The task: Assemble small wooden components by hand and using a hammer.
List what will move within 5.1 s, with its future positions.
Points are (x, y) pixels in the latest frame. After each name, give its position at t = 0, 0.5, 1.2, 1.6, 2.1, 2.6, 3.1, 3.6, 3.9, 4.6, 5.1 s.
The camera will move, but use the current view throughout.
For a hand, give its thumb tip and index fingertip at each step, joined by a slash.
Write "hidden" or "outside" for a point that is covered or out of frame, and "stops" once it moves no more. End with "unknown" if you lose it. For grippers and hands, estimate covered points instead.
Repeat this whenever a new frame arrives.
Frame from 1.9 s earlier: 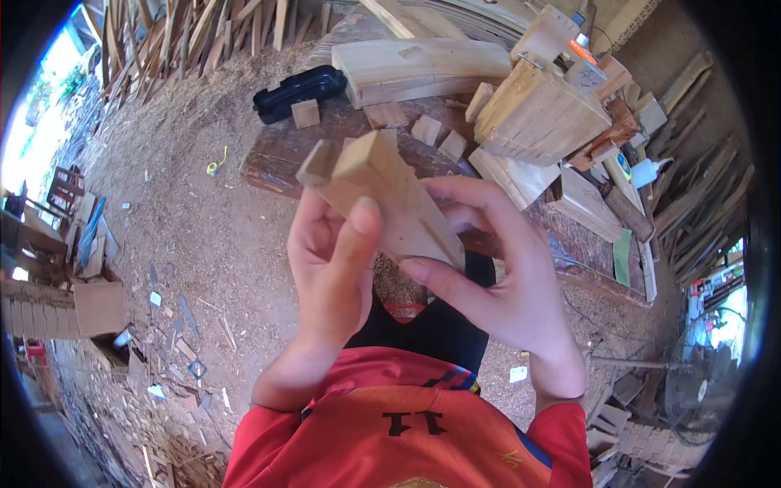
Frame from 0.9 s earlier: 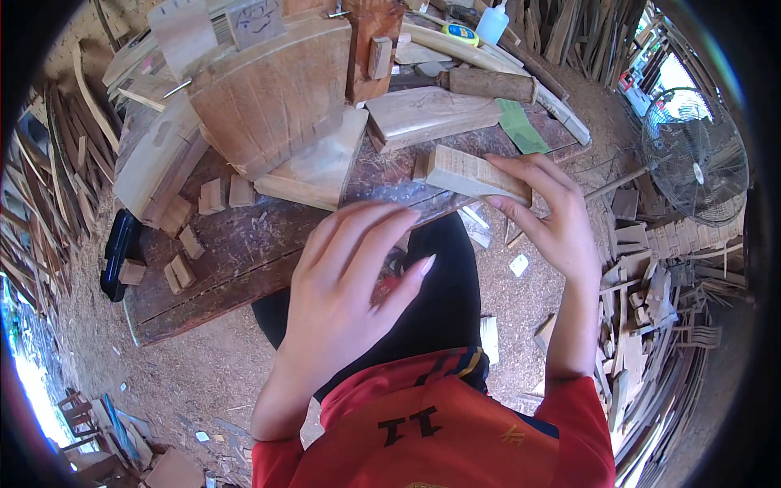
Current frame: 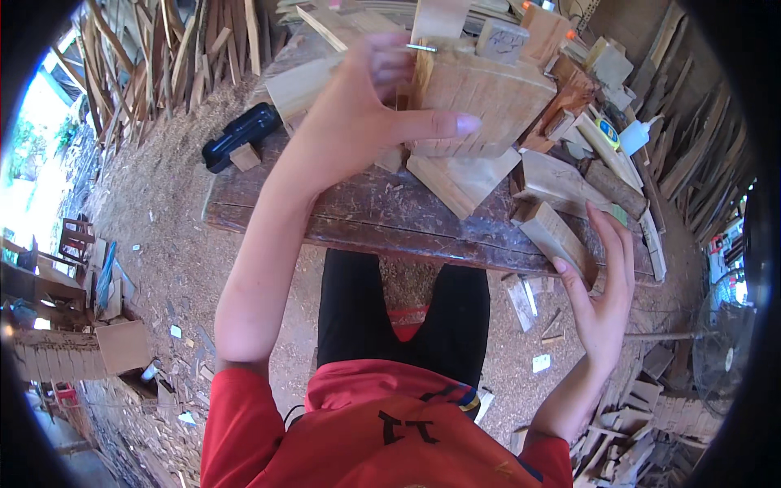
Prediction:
wooden box-shaped jig assembly: (484, 100) (487, 98) outside outside (353, 4) (377, 0) stops
square wooden block with knot: (464, 179) (464, 179) (464, 179) (464, 179) (464, 179) (464, 179) (479, 163) (465, 146) (454, 120) (450, 113) (449, 115)
left hand: (468, 131)/(412, 43) (495, 138)/(455, 71) outside outside (369, 3)/outside (398, 12)/outside (473, 201)/(484, 138) (456, 175)/(465, 124) (444, 160)/(454, 118) (462, 187)/(473, 146) (463, 196)/(475, 150)
right hand: (563, 264)/(594, 209) (558, 248)/(586, 187) (566, 218)/(584, 142) (566, 221)/(580, 154) (581, 214)/(595, 151) (618, 192)/(631, 157) (611, 201)/(619, 171) (633, 191)/(641, 173) (628, 183)/(635, 167) (613, 174)/(615, 155) (571, 146)/(565, 135)

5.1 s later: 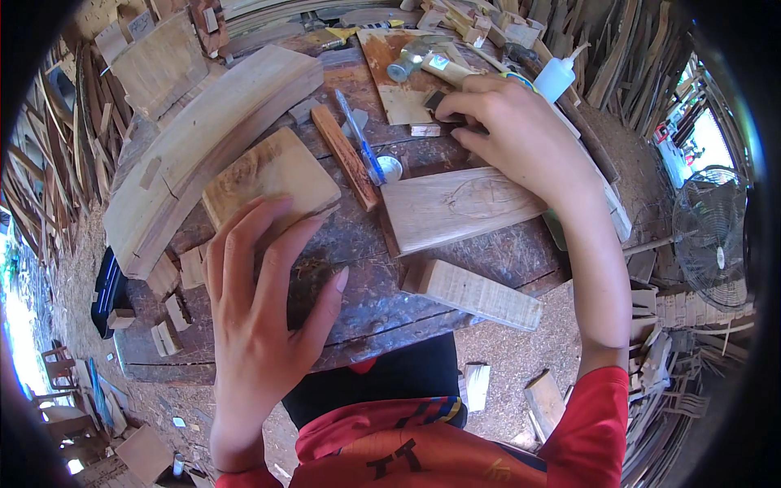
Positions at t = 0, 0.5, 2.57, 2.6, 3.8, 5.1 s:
small metal nail: hidden hidden (411, 130) (418, 132) (456, 264) (461, 256)
left hand: (327, 281)/(314, 226) (326, 282)/(314, 228) (329, 275)/(319, 231) (330, 275)/(320, 232) (422, 277)/(428, 260) (445, 276)/(448, 261)
right hand: (469, 129)/(455, 117) (473, 124)/(446, 97) (434, 147)/(438, 134) (439, 151)/(443, 138) (490, 281)/(484, 263) (494, 279)/(487, 254)

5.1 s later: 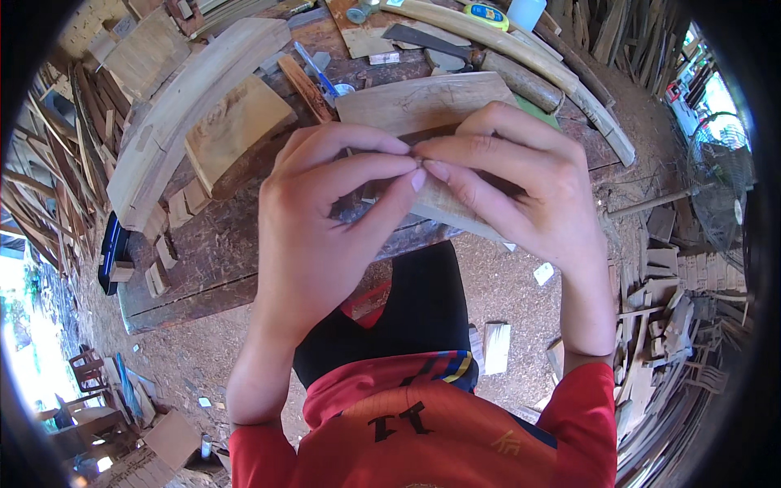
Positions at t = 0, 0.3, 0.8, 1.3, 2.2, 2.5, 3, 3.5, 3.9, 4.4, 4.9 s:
long wooden block with tenon: (449, 210) (449, 210) (449, 210) (449, 210) (449, 210) (449, 210) (448, 217) (296, 252) (241, 275) (235, 283) (228, 286)
small metal nail: (416, 159) (415, 163) (404, 163) (408, 163) (417, 169) (425, 174) (437, 182) (301, 231) (226, 256) (269, 217) (309, 110)
left hand: (405, 183)/(404, 165) (401, 184)/(402, 168) (392, 188)/(399, 172) (396, 186)/(404, 170) (406, 199)/(406, 170) (395, 219)/(382, 158) (432, 238)/(414, 191) (301, 281)/(262, 236) (249, 295)/(212, 256) (236, 308)/(200, 271) (171, 317)/(136, 302)
right hand: (456, 180)/(444, 153) (473, 139)/(457, 112) (482, 189)/(434, 161) (478, 195)/(439, 166) (451, 186)/(443, 162) (443, 181)/(433, 160) (462, 176)/(457, 161) (325, 221)/(310, 206) (247, 244)/(225, 238) (290, 203)/(269, 193) (327, 89)/(327, 76)

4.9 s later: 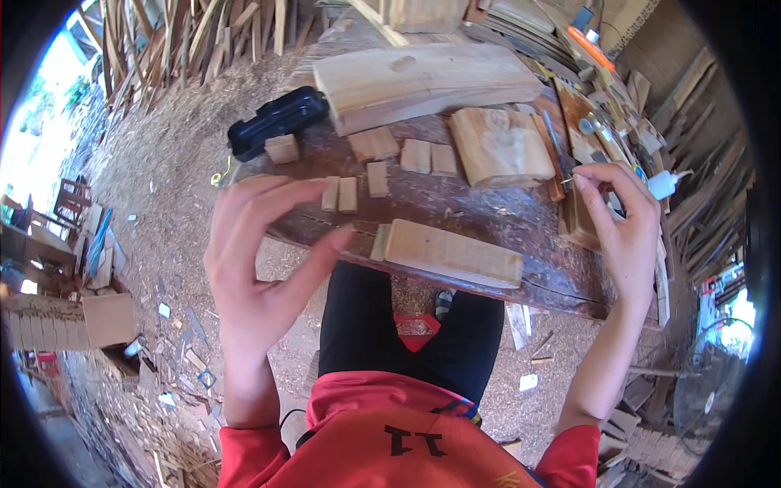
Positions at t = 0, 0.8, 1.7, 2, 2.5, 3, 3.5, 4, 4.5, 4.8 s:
square wooden block with knot: (500, 146) (497, 146) (529, 148) (517, 163) stops
claw hammer with wooden handle: (609, 146) (609, 146) (609, 146) (609, 146) (596, 144) (600, 139) (656, 146) hidden hidden hidden
thin stained plywood board: (577, 124) (577, 124) (577, 124) (577, 124) (577, 124) (577, 124) (612, 158) (623, 133) (631, 128) (632, 131)
left hand: (339, 236)/(328, 193) (297, 226)/(286, 198) (328, 206)/(351, 180) (352, 195)/(368, 173) (483, 162)/(511, 131) (592, 164)/(600, 154) (596, 164)/(592, 142) (614, 131)/(611, 118) (626, 117)/(617, 103) (627, 130)/(622, 115)
right hand: (592, 182)/(593, 174) (515, 196)/(499, 115) (528, 184)/(548, 103) (536, 159)/(548, 103) (606, 184)/(621, 147) (619, 173)/(629, 145) (669, 159)/(687, 154) (684, 159)/(699, 161) (678, 161)/(679, 148) (661, 153)/(664, 137)

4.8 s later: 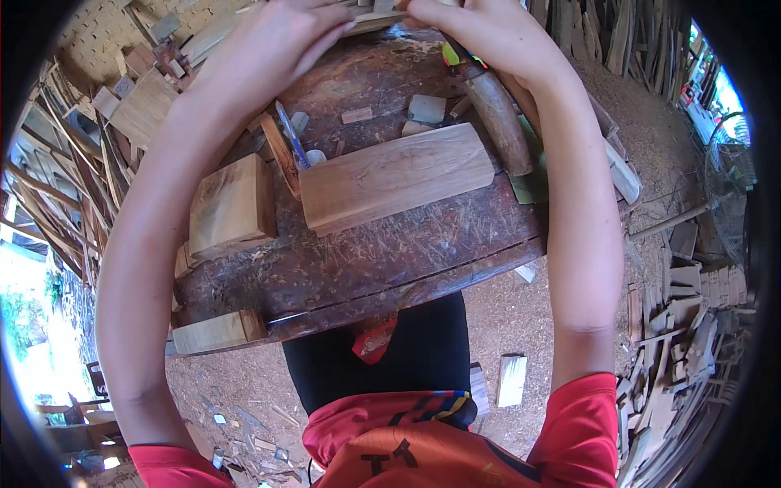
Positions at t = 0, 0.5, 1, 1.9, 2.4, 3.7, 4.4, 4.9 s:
claw hammer with wooden handle: hidden hidden (453, 0) outside (311, 11) (177, 261) (182, 269) (183, 277)
small wooden wedge piece: hidden hidden (325, 119) (167, 314) (194, 316) (195, 313) (199, 314) (199, 319)
thin stained plywood board: (376, 21) (354, 23) (366, 42) (360, 69) (360, 69) hidden hidden hidden
left hand: (349, 33)/(343, 23) (368, 127)/(367, 105) (303, 133)/(322, 107) (165, 344)/(150, 317) (184, 346)/(176, 323) (185, 337)/(165, 317) (203, 339)/(149, 311) (203, 340)/(153, 323)
right hand: (419, 5)/outside (422, 4)/outside (438, 10)/outside outside (305, 62)/outside (214, 286)/(164, 222) (227, 284)/(169, 242) (233, 284)/(160, 257)

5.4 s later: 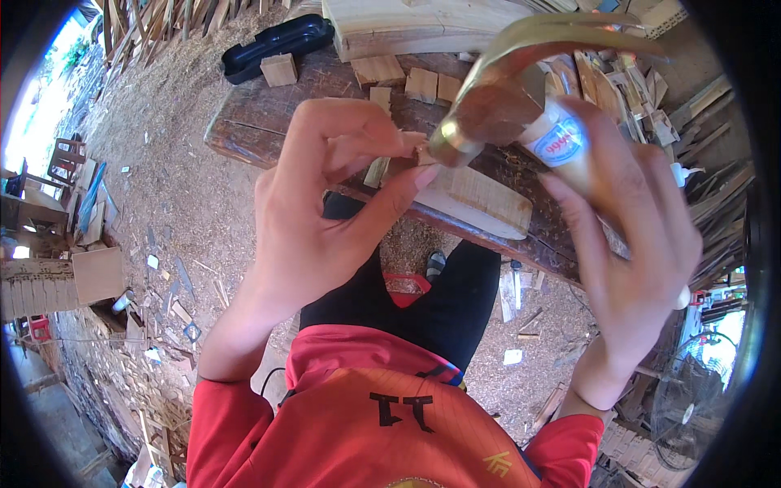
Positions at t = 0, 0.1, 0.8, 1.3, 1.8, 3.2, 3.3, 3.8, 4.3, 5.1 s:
long wooden block with tenon: (464, 198) (464, 198) (464, 198) (464, 198) (464, 198) (464, 198) (464, 198) (465, 192) (506, 173) (486, 311)
claw hammer with wooden handle: (555, 137) (564, 134) (729, 143) (706, 147) (600, 144) (667, 154) (581, 156) (629, 123) (644, 140) (677, 186)
small wooden wedge piece: (426, 156) (430, 155) (445, 155) (443, 154) (438, 151) (430, 164) (435, 161) (432, 158) (540, 151) (524, 355)
left hand: (408, 175)/(380, 125) (412, 178)/(379, 137) (421, 175)/(378, 166) (419, 176)/(393, 116) (428, 168)/(427, 143) (424, 172)/(436, 148) (419, 169)/(431, 147) (427, 194)/(430, 130) (505, 209)/(450, 32) (515, 355)/(492, 276)

